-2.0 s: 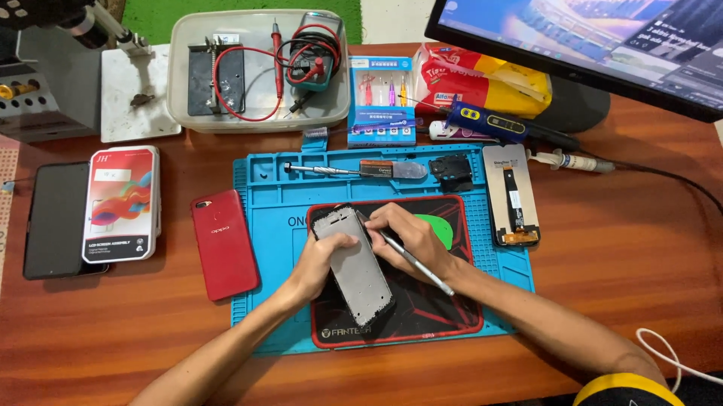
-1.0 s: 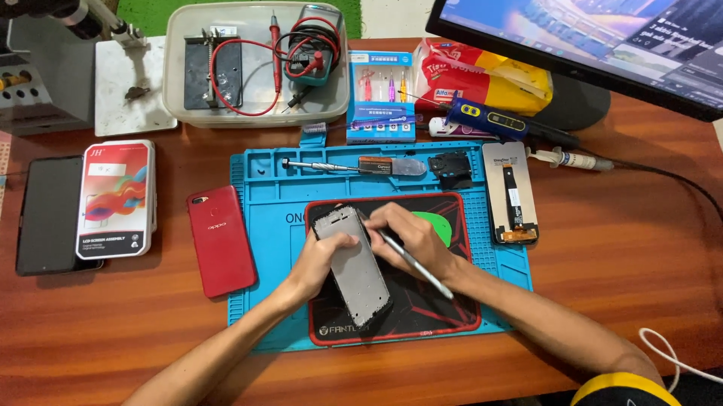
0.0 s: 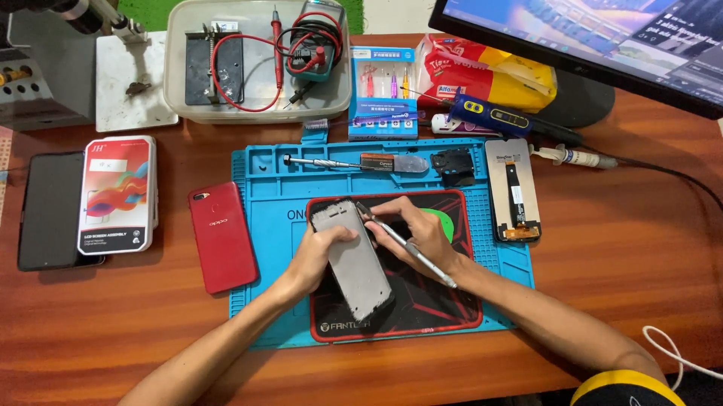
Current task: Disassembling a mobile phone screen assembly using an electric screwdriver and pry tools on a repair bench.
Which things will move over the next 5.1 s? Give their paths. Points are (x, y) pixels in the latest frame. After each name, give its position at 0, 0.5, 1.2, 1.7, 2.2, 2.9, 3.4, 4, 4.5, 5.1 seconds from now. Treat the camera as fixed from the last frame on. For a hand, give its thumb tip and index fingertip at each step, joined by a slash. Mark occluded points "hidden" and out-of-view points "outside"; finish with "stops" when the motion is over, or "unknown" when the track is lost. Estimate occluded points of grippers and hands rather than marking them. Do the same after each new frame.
silver precision knife: (411, 248) (405, 257) (409, 265) (406, 258) (411, 266) (403, 255) (415, 278) (420, 263) (416, 269) (409, 263)
right hand: (374, 224)/(374, 213) (370, 232)/(368, 227) (374, 237)/(375, 236) (371, 231)/(371, 230) (372, 235)/(376, 239) (369, 230)/(368, 229) (377, 245)/(383, 252) (392, 250)/(395, 243) (374, 242)/(377, 238) (372, 237)/(371, 238)

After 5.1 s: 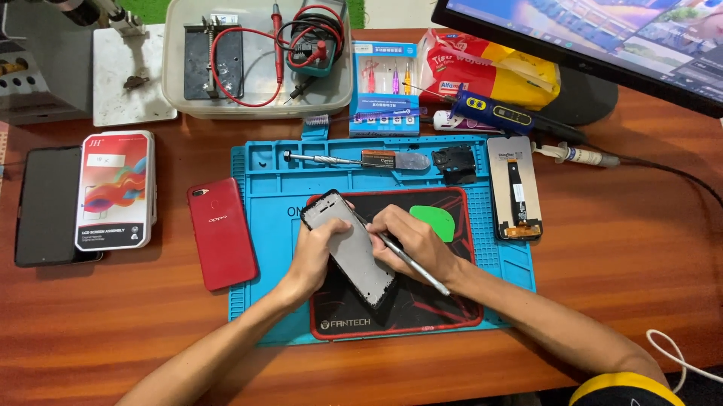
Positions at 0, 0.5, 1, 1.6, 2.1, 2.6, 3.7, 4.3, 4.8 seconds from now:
left hand: (351, 226)/(353, 208) (354, 222)/(348, 213) (354, 232)/(347, 224) (363, 234)/(359, 226) (367, 237)/(361, 226) (366, 232)/(356, 221) (346, 227)/(348, 205) stops
right hand: (373, 233)/(372, 234) (374, 237)/(376, 237) (370, 228)/(372, 228) (370, 222)/(367, 220) (370, 223)/(370, 221) (368, 222)/(368, 215) (368, 237)/(370, 234) (373, 241)/(380, 240) (370, 235)/(373, 234)

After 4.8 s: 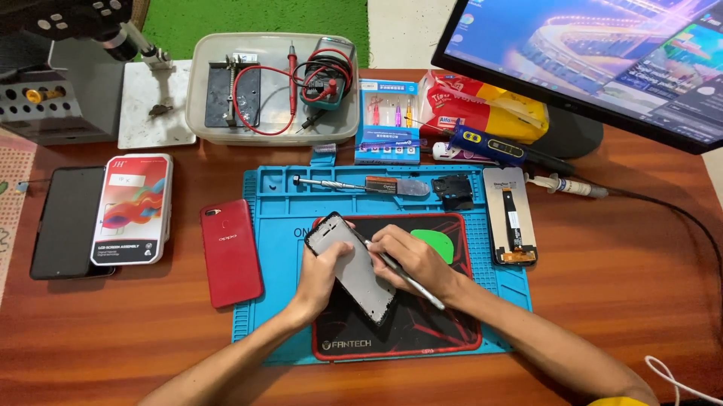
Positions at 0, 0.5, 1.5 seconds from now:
right hand: (372, 256)/(376, 254) (377, 263)/(382, 264) (382, 262)/(388, 264)

